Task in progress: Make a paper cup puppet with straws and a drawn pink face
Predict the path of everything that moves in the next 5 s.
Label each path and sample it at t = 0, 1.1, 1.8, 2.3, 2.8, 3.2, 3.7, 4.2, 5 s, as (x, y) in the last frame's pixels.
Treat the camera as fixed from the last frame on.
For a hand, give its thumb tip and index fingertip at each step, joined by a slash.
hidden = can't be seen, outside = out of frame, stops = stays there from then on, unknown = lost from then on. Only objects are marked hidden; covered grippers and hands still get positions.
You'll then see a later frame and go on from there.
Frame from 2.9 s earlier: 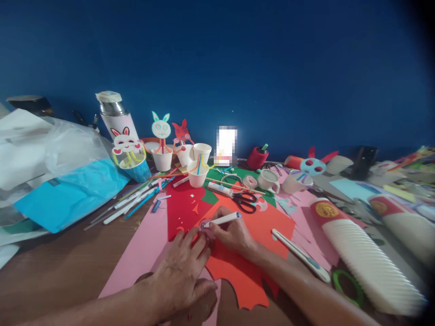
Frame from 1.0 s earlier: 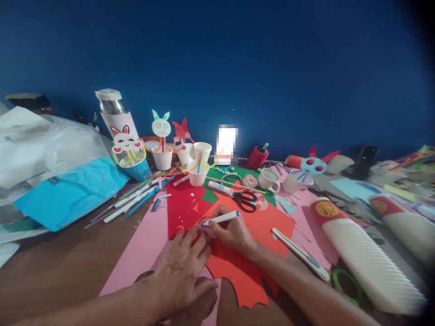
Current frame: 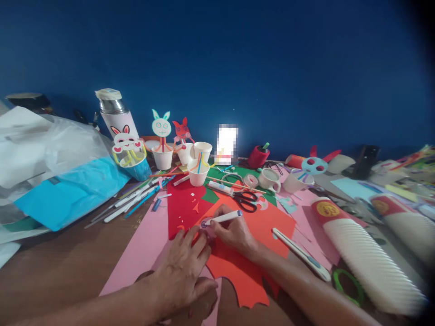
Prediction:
white marker with blue end: (225, 217) (225, 217) (235, 207) (238, 212) (229, 227) (228, 233) (226, 238) (227, 236) (234, 211)
left hand: (218, 281)/(211, 245) (216, 280)/(213, 245) (212, 280)/(215, 243) (212, 280)/(211, 244) (215, 278)/(211, 242) (212, 280)/(208, 242) (214, 282)/(207, 245) (207, 277)/(210, 242) (217, 280)/(213, 242)
right hand: (212, 222)/(215, 223) (210, 222)/(214, 223) (223, 206)/(221, 205) (227, 207)/(222, 204) (221, 221)/(214, 219) (221, 225)/(213, 225) (220, 227)/(211, 229) (219, 226)/(212, 227) (223, 208)/(216, 207)

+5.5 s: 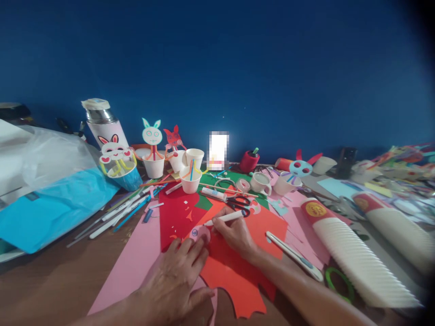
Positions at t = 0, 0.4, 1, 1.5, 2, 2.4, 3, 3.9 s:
right hand: (213, 219)/(216, 225) (212, 223)/(216, 226) (212, 225)/(215, 228) (213, 226)/(215, 229) (212, 226)/(215, 229) (212, 225)/(214, 228) (214, 224)/(216, 228) (215, 228)/(218, 230)

